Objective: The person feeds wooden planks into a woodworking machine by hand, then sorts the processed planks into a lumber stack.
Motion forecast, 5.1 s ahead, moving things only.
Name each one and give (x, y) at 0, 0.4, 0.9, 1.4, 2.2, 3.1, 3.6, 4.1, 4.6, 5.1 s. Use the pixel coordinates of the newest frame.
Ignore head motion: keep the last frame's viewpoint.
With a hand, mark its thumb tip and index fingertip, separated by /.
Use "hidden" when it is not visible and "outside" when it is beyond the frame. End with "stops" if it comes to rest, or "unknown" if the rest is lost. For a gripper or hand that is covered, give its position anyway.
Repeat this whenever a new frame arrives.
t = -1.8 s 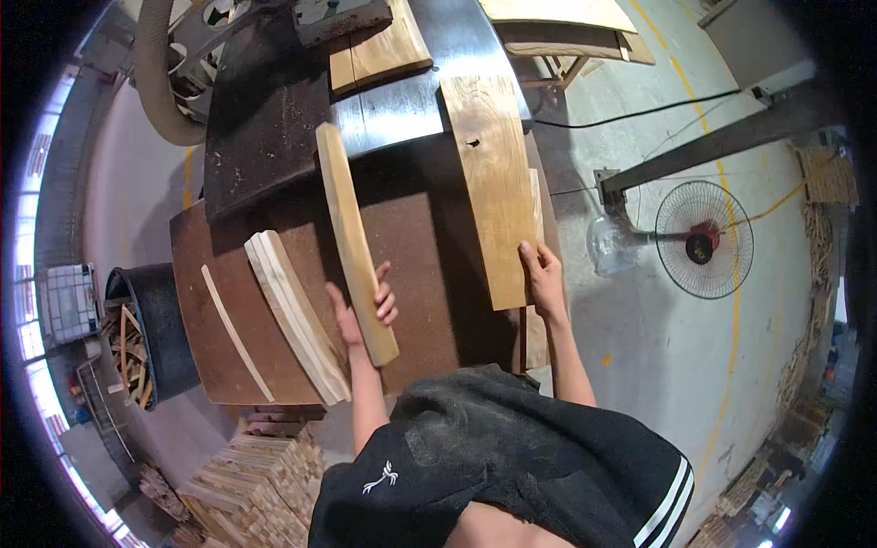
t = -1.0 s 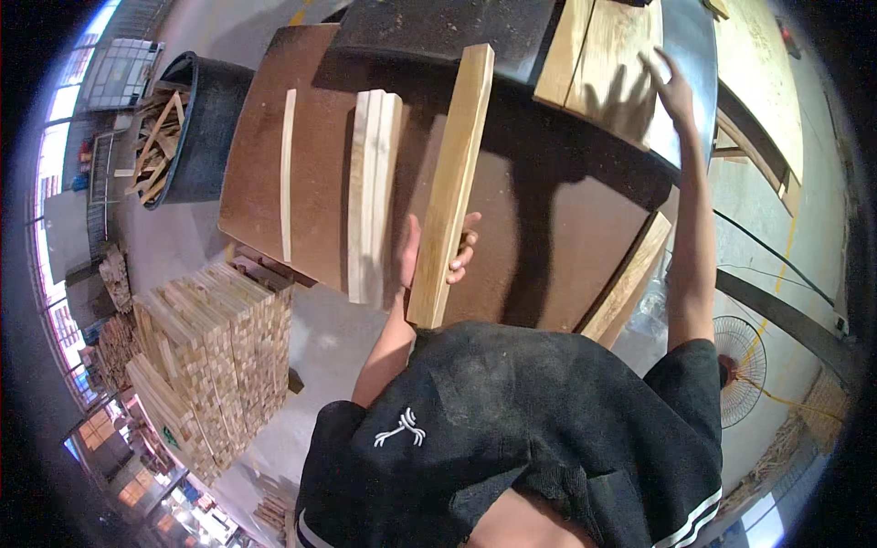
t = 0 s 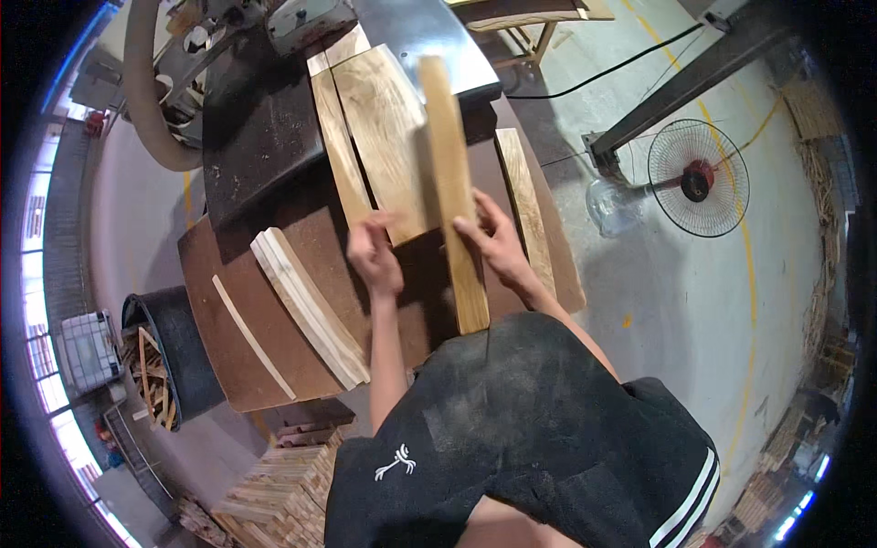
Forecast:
narrow wooden strip: (454, 192) (531, 202) (538, 242) stops
narrow wooden strip: (340, 144) (356, 189) (351, 255) (396, 283) (479, 198) (465, 217) stops
wide wooden plank: (391, 137) (391, 137) (422, 216) (499, 153) outside hidden hidden hidden hidden hidden
narrow wooden strip: (317, 62) (317, 62) (317, 62) (317, 62) (317, 62) (364, 273) (337, 324) (327, 294) (308, 286) (308, 286)
wide wooden plank: (347, 45) (347, 45) (347, 45) (347, 45) (347, 45) (413, 221) (506, 177) (491, 128) (441, 18) hidden
narrow wooden strip: hidden hidden hidden hidden (345, 194) (345, 194) (345, 194) (345, 194) (345, 194) (372, 238)
wide wooden plank: hidden hidden hidden hidden (378, 177) (378, 177) (378, 177) (378, 177) (378, 177) (411, 221)
left hand: (389, 222)/(392, 214) (366, 222)/(368, 228) (351, 289)/(387, 277) (408, 343)/(391, 347) (513, 265)/(500, 258) (379, 272)/(389, 270) (324, 302)/(351, 268) (357, 283)/(327, 286) (359, 258)/(333, 257) (419, 262)/(412, 253)
right hand: (459, 222)/(465, 193) (523, 251)/(543, 211) (458, 212)/(471, 232) (538, 147)/(539, 174) (483, 212)/(492, 191) (441, 224)/(431, 252) (487, 193)/(492, 200) (526, 137)/(515, 139) (471, 2)/(482, 3) (445, 244)/(455, 245)

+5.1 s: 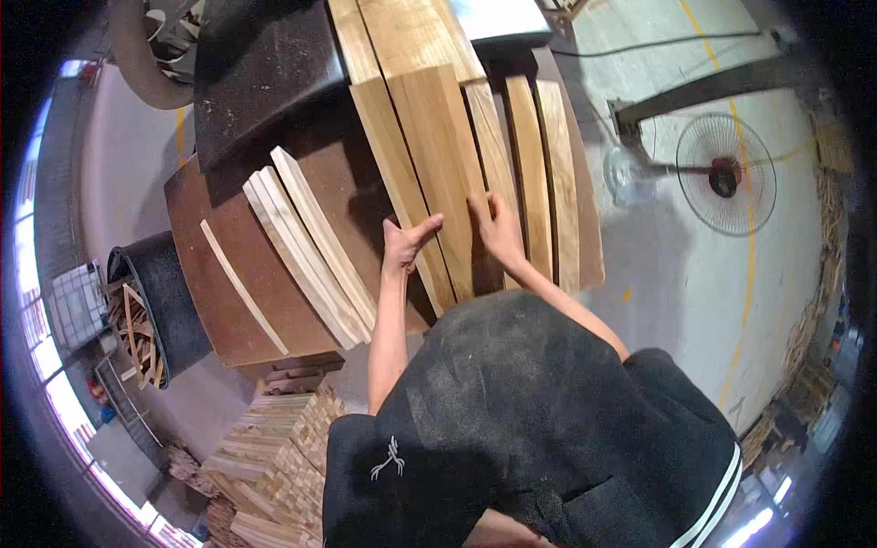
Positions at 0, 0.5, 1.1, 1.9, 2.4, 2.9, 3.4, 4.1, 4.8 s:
narrow wooden strip: (400, 189) (379, 268) (342, 232) (309, 243) (309, 243) (309, 243) (309, 243) hidden hidden
wide wooden plank: (444, 171) (553, 181) (558, 147) outside outside outside outside outside hidden
narrow wooden strip: (354, 38) (354, 38) (354, 38) (363, 219) (366, 219) (344, 225) (304, 233) (299, 238) (299, 238)
wide wooden plank: (418, 34) (418, 34) (418, 34) (418, 34) (479, 148) (575, 141) (580, 97) (501, 20) outside
pale-edged wooden strip: hidden hidden hidden (335, 65) (335, 65) (335, 65) (335, 65) (340, 35) (371, 33)
left hand: (441, 216)/(434, 205) (359, 238)/(370, 229) (347, 229)/(329, 223) (380, 218)/(373, 204) (367, 212)/(354, 206) (364, 233)/(315, 235) (321, 240)/(283, 239) (391, 66)/(327, 54) (422, 81)/(356, 80)
right hand: (472, 198)/(481, 200) (525, 132)/(482, 140) (565, 102)/(541, 122) (485, 1)/(486, 3) (515, 144)/(521, 167) (579, 153)/(563, 179) (562, 109)/(547, 122) (534, 8)/(527, 17) outside

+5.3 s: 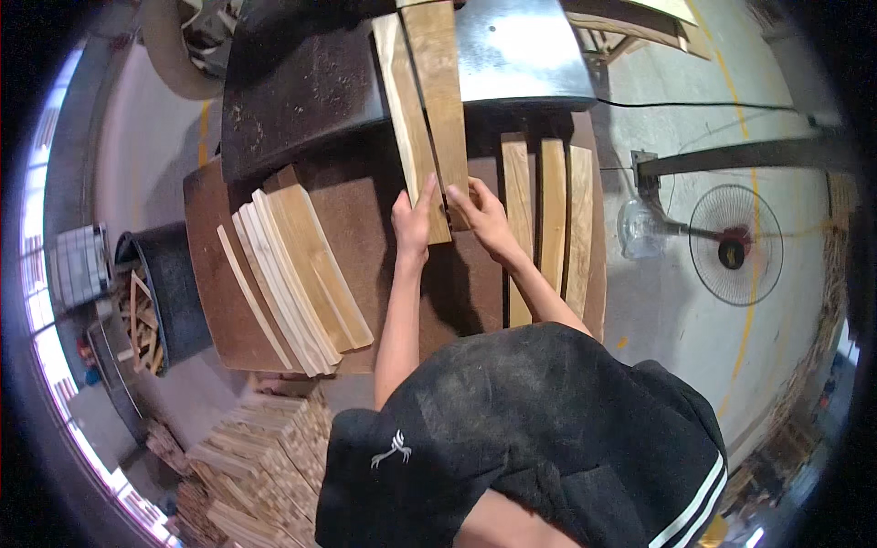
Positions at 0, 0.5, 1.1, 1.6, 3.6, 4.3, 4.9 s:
pale-edged wooden strip: (408, 130) (394, 219) (362, 282) (338, 250) (343, 259) stops
tapered wooden plank: (441, 110) (498, 174) (546, 238) (560, 225) stops
wide wooden plank: hidden (454, 35) (454, 35) (437, 94) hidden hidden hidden
narrow wooden strip: hidden hidden hidden hidden (416, 70) (422, 200) (373, 253)
narrow wooden strip: hidden hidden hidden hidden (470, 47) (480, 172) (542, 180)
left hand: (442, 182)/(433, 186) (433, 292)/(416, 283) (353, 334)/(385, 300) (374, 302)/(342, 296) (171, 329)/(178, 307) (425, 240)/(448, 233) (346, 302)/(397, 256)
right hand: (452, 190)/(456, 183) (520, 268)/(544, 235) (547, 294)/(565, 270) (497, 109)/(498, 133) (470, 134)/(460, 119) (520, 278)/(508, 276) (558, 286)/(540, 282)

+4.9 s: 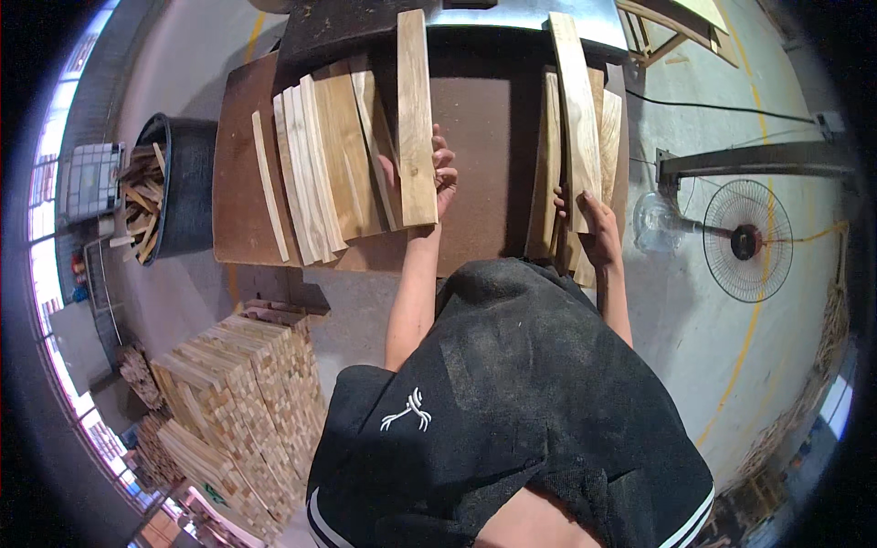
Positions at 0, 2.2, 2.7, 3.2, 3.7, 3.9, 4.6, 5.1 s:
narrow wooden strip: (578, 121) (562, 140) stops
narrow wooden strip: hidden (463, 106) (438, 142) (413, 153) (353, 130) (351, 145) stops
narrow wooden strip: hidden (491, 97) (577, 132) (600, 159) (592, 111) (585, 110) stops
narrow wooden strip: hidden outside outside outside outside (474, 65) (430, 90) (413, 95)
wide wooden plank: hidden (506, 3) (506, 3) (506, 3) (506, 3) (519, 79) (581, 45) outside
left hand: (376, 158)/(437, 127) (491, 151)/(484, 142) (462, 154)/(444, 147) (429, 153)/(414, 143) (366, 137)/(333, 116) (460, 85)/(453, 90) (452, 119)/(433, 120) (423, 115)/(432, 118)
right hand: (587, 192)/(569, 192) (504, 130)/(517, 123) (569, 211)/(559, 206) (587, 229)/(615, 193) (565, 113)/(575, 105) (536, 107)/(535, 121) (602, 88)/(602, 84) outside

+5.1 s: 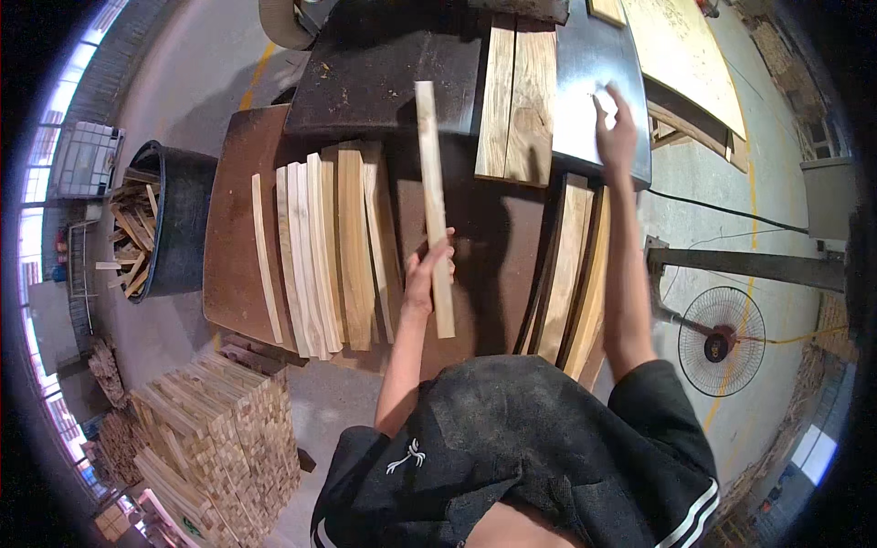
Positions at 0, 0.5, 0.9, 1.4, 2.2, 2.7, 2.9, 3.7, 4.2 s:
narrow wooden strip: (434, 208) (399, 226) (393, 264) (392, 269) (562, 277) hidden hidden hidden hidden
narrow wooden strip: (495, 99) (495, 99) (495, 99) (495, 99) (495, 99) (450, 301) (419, 311) (403, 242) (394, 230)
wide wooden plank: (532, 103) (546, 120) (552, 208) (558, 245) (660, 309) (622, 265) (615, 268) (617, 231) (655, 89)
left hand: (442, 242)/(450, 237) (415, 270)/(402, 263) (377, 285)/(422, 274) (365, 292)/(418, 276) (566, 334)/(549, 309) (449, 314)/(455, 294) (390, 284)/(459, 282) (414, 246)/(383, 234) (402, 249)/(351, 227)
right hand: (590, 99)/(605, 85) (548, 145)/(555, 171) (571, 244)/(560, 267) (577, 279)/(563, 288) (638, 358)/(628, 350) (624, 294)/(609, 302) (623, 286)/(612, 282) (613, 296)/(610, 284) (682, 113)/(692, 122)

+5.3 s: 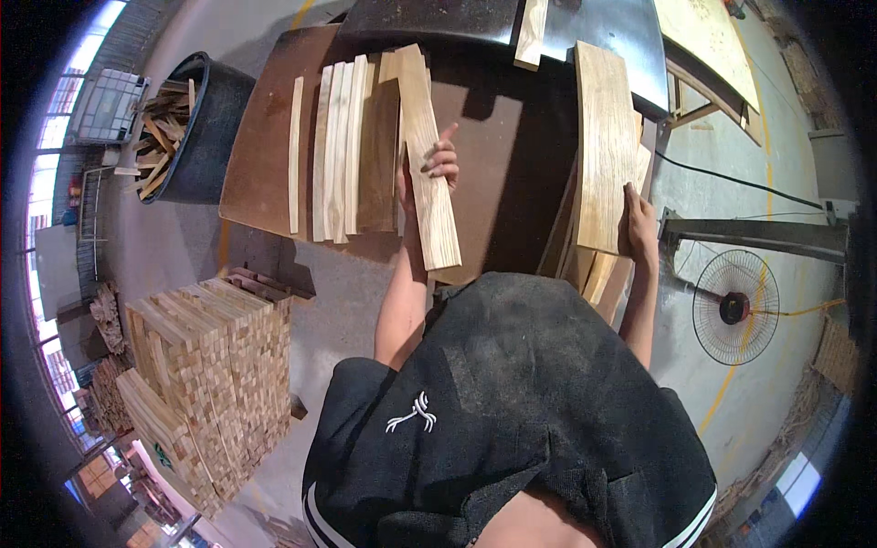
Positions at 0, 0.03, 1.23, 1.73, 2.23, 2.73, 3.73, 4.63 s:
narrow wooden strip: (429, 158) (423, 157) (361, 147) stops
wide wooden plank: (606, 148) (603, 150) (621, 69) hidden hidden hidden hidden hidden
narrow wooden strip: (530, 33) (530, 33) (492, 111) (459, 126) (475, 131) (463, 129) (397, 135) (397, 135)
narrow wooden strip: hidden hidden (520, 33) (520, 33) (520, 33) (520, 33) (515, 95) (494, 114)
narrow wooden strip: hidden hidden outside outside outside (533, 37) (567, 89) (639, 139)
left hand: (400, 144)/(451, 129) (397, 144)/(448, 128) (516, 148)/(479, 119) (446, 112)/(491, 114) (451, 127)/(494, 135) (452, 134)/(459, 139) (507, 123)/(508, 128) (483, 141)/(494, 153)
right hand: (628, 181)/(615, 197) (628, 186)/(615, 202) (629, 131)/(623, 126) (605, 36)/(595, 35) (537, 72)/(540, 83) (518, 54)/(517, 60) (532, 166)/(527, 170) (616, 214)/(599, 202)

